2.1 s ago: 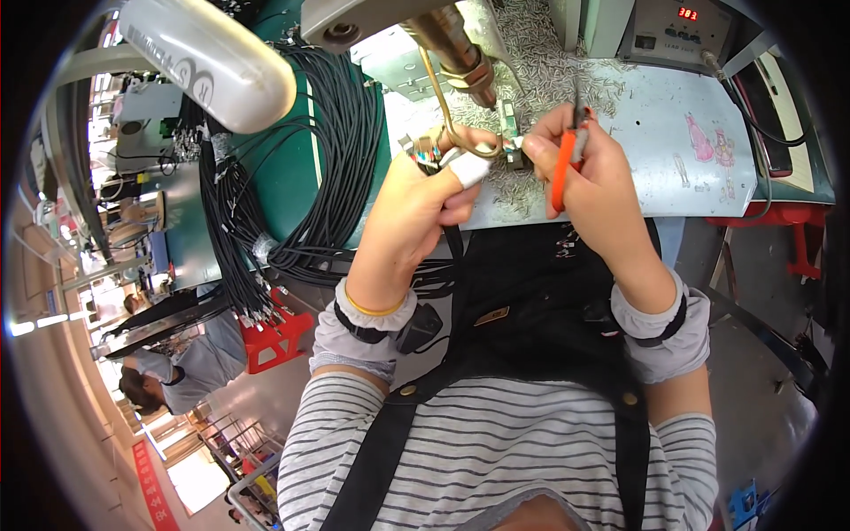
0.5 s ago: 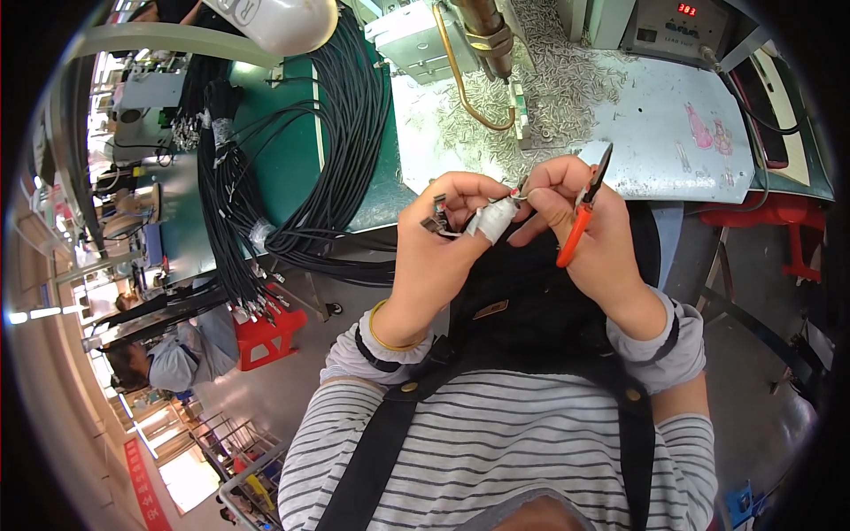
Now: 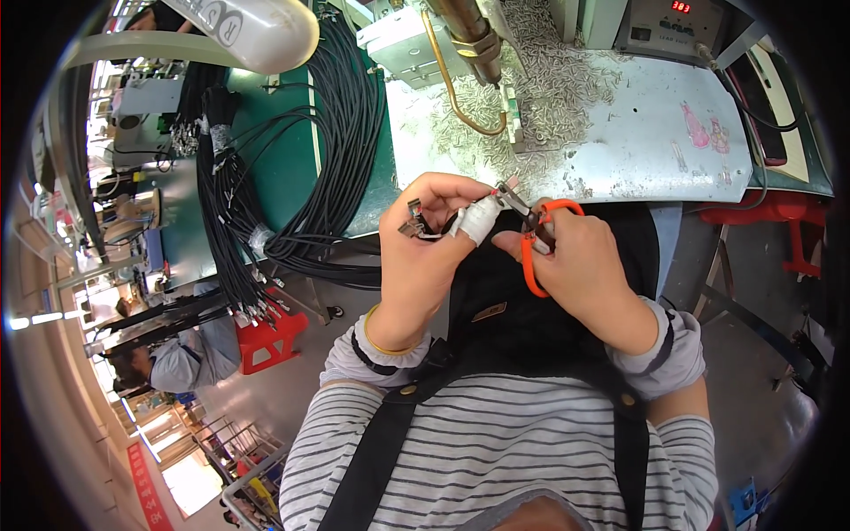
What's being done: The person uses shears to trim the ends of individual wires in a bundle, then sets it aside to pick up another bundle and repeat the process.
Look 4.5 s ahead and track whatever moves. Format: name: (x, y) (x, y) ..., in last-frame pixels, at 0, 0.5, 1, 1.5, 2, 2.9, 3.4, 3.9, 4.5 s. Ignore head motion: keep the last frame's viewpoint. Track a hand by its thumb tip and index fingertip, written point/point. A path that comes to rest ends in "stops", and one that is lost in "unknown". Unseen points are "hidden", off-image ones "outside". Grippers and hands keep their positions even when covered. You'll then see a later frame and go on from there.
orange-handled shears: (535, 228) (538, 230) (592, 131) (550, 98) (565, 117) (547, 274) (548, 273) (540, 237) (572, 239)
small bunch of black cables: (446, 226) (452, 215) (450, 149) (444, 152) (440, 159) (447, 226) (466, 249) (471, 251) (463, 246)
left hand: (487, 214)/(479, 188) (497, 204)/(489, 180) (485, 121)/(487, 115) (478, 116)/(470, 121) (485, 138)/(486, 127) (488, 222)/(485, 211) (488, 240)/(484, 214) (497, 238)/(490, 211) (495, 237)/(485, 206)
right hand: (511, 242)/(548, 237) (511, 243)/(540, 247) (539, 138)/(540, 153) (515, 110)/(522, 117) (525, 122)/(530, 127) (541, 215)/(523, 202) (521, 219)/(526, 206) (514, 210)/(523, 205) (518, 214)/(521, 199)

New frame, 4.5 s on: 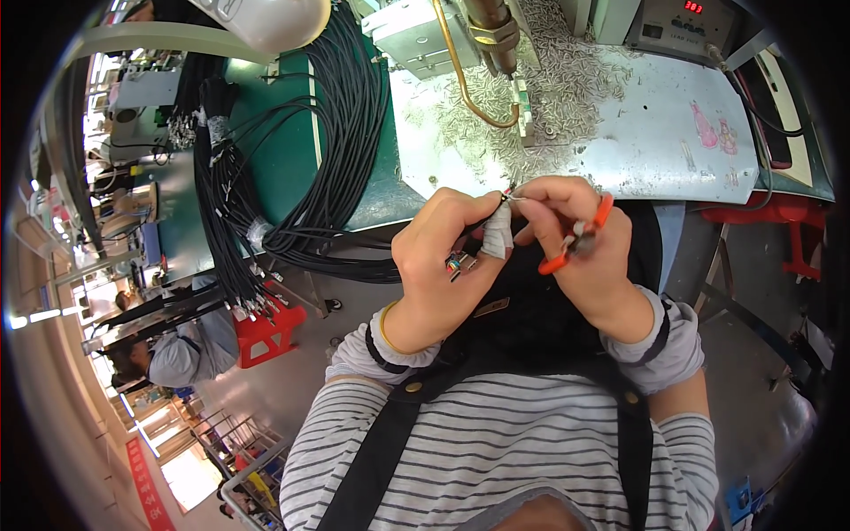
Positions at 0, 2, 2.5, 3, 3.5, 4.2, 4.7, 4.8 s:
orange-handled shears: (580, 236) (558, 96) (574, 116) (565, 199) (558, 280) (578, 273) (591, 242) (594, 232)
small bunch of black cables: (469, 242) (450, 147) (450, 157) (494, 236) (465, 248) (473, 243) stops
left hand: (502, 233)/(492, 201) (488, 110)/(478, 109) (486, 135)/(490, 120) (525, 219)/(530, 191) (489, 228)/(494, 188) (509, 244)/(506, 213) (509, 238)/(505, 212) (506, 236)/(499, 209)
right hand: (526, 210)/(529, 194) (530, 108)/(530, 109) (539, 120)/(540, 121) (527, 202)/(525, 186) (537, 204)/(529, 189) (529, 227)/(540, 213) (532, 214)/(536, 204) (532, 218)/(538, 206)

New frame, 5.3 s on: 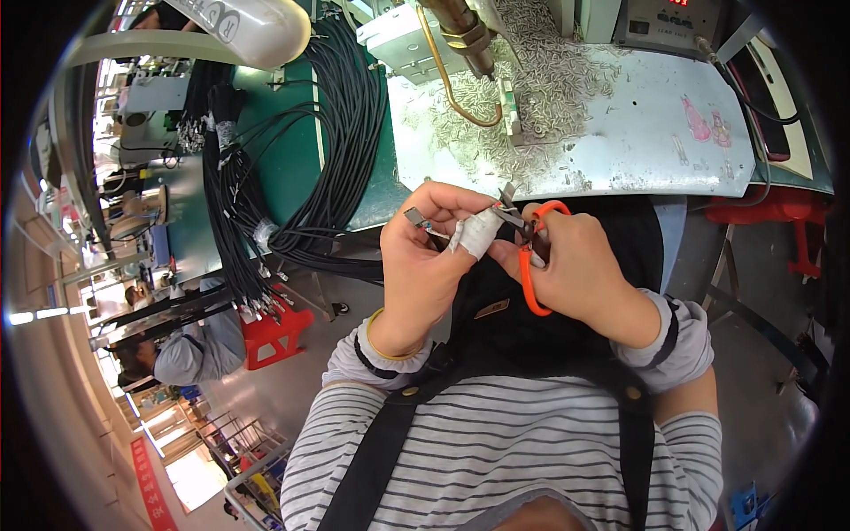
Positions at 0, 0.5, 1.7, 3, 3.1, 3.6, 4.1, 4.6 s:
orange-handled shears: (533, 239) (591, 171) (556, 104) (573, 216) (578, 210) (536, 226) (556, 93) (550, 96)
small bunch of black cables: (449, 235) (452, 165) (452, 163) (469, 221) (474, 213) (473, 202) (461, 167) (454, 166)
left hand: (490, 226)/(481, 203) (479, 132)/(481, 125) (483, 120)/(481, 116) (493, 221)/(492, 196) (493, 214)/(487, 188) (490, 202)/(483, 178) (484, 113)/(484, 103) (482, 108)/(477, 112)
right hand: (500, 254)/(537, 250) (543, 161)/(538, 189) (518, 113)/(519, 118) (510, 198)/(520, 180) (512, 196)/(524, 181) (514, 229)/(542, 235) (522, 103)/(529, 113) (519, 106)/(523, 112)

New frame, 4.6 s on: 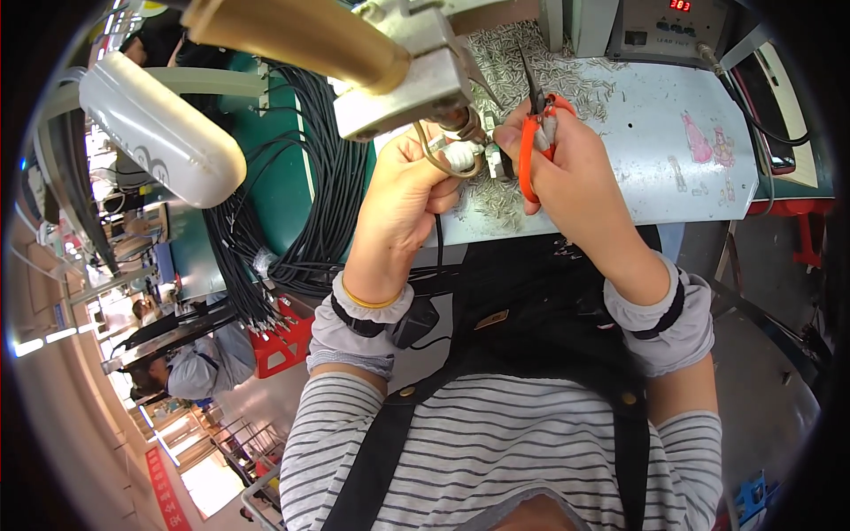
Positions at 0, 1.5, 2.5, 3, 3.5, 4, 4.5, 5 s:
orange-handled shears: (538, 122) (410, 287) (342, 198) (335, 178) (307, 280) (335, 306) (363, 314) (378, 296)
large bunch of black cables with metal connectors: (335, 173) (284, 220) (193, 270) (246, 301) (276, 308) (263, 308) (300, 334) (287, 301)
left hand: (465, 143)/(461, 146) (297, 163)/(301, 158) (110, 280)/(107, 256) (185, 312)/(183, 299) (234, 291)/(232, 277) (250, 295)/(239, 267) (246, 311)/(240, 279) (305, 330)/(293, 282)
right hand: (504, 137)/(510, 140) (387, 285)/(380, 271) (340, 206)/(334, 192) (339, 182)/(339, 174) (287, 284)/(288, 263) (321, 321)/(338, 306) (320, 302)/(332, 306) (350, 293)/(345, 279)

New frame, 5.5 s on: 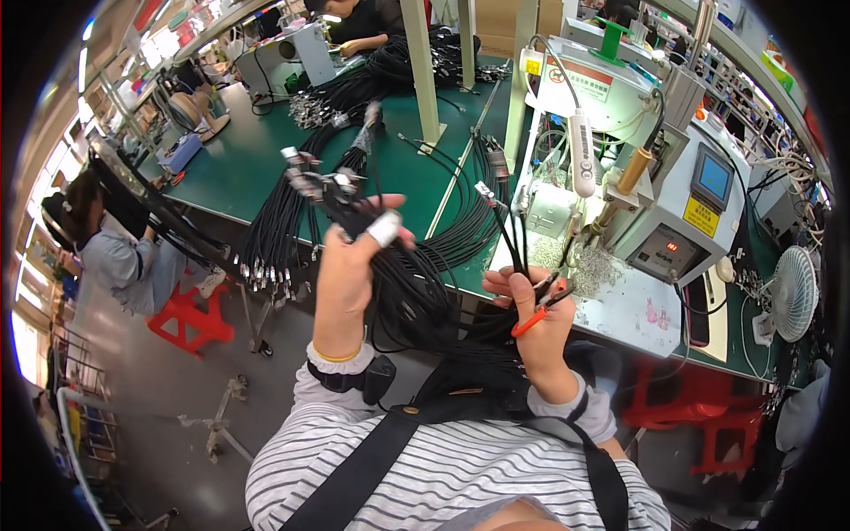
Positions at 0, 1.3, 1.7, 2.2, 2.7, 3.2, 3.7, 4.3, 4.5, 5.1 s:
orange-handled shears: (545, 305) (575, 340) (532, 355) (540, 363) (603, 330) (621, 324) (597, 335) (572, 359) (579, 353) (572, 346)
large bunch of black cables with metal connectors: (379, 246) (494, 302) (512, 306) (533, 299) (535, 322) (531, 317) (533, 314) (526, 299) (527, 300) (526, 309)
left hand: (397, 228)/(402, 209) (516, 314)/(523, 309) (538, 307)/(544, 305) (534, 323)/(544, 308) (548, 336)/(556, 320) (556, 331)/(559, 324) (553, 326)/(558, 320) (544, 317)/(544, 303) stops
right hand: (510, 279)/(502, 267) (543, 347)/(543, 342) (524, 348)/(534, 337) (544, 324)/(545, 309) (581, 314)/(606, 263) (586, 307)/(594, 273) (574, 315)/(565, 302) (570, 322)/(578, 307) (562, 322)/(572, 312) (566, 318)/(570, 314)

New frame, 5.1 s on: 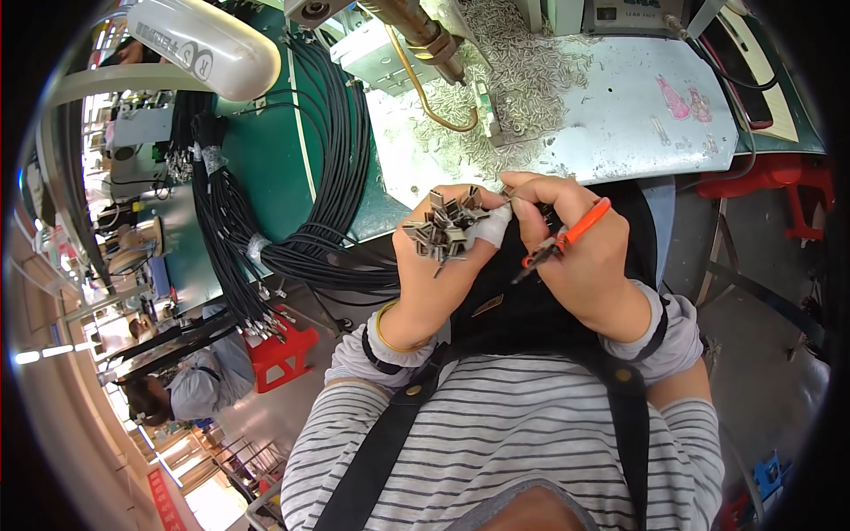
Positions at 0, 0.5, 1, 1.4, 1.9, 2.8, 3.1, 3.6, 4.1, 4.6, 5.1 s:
orange-handled shears: (555, 244) (556, 231) (563, 195) (530, 99) (529, 98) (545, 207) (531, 256) (549, 239) (548, 196) (516, 230) (532, 92)
large bunch of black cables with metal connectors: (449, 232) (429, 215) (423, 163) (425, 144) (427, 152) (424, 212) (420, 219) (418, 223) (425, 228) (416, 215) (427, 146)
left hand: (500, 222)/(486, 197) (483, 214)/(475, 195) (466, 150)/(464, 141) (459, 118)/(455, 110) (455, 114)/(453, 107) (466, 199)/(471, 177) (448, 217)/(452, 179) (461, 228)/(461, 195) (477, 218)/(462, 201) (469, 205)/(456, 192) (460, 118)/(458, 110)
right hand: (524, 200)/(525, 194) (516, 230)/(543, 231) (519, 197)/(541, 218) (500, 105)/(508, 117) (496, 110)/(503, 117) (495, 174)/(497, 165) (499, 210)/(482, 191) (502, 217)/(498, 200) (501, 200)/(503, 198) (496, 243)/(526, 250) (502, 103)/(507, 111)

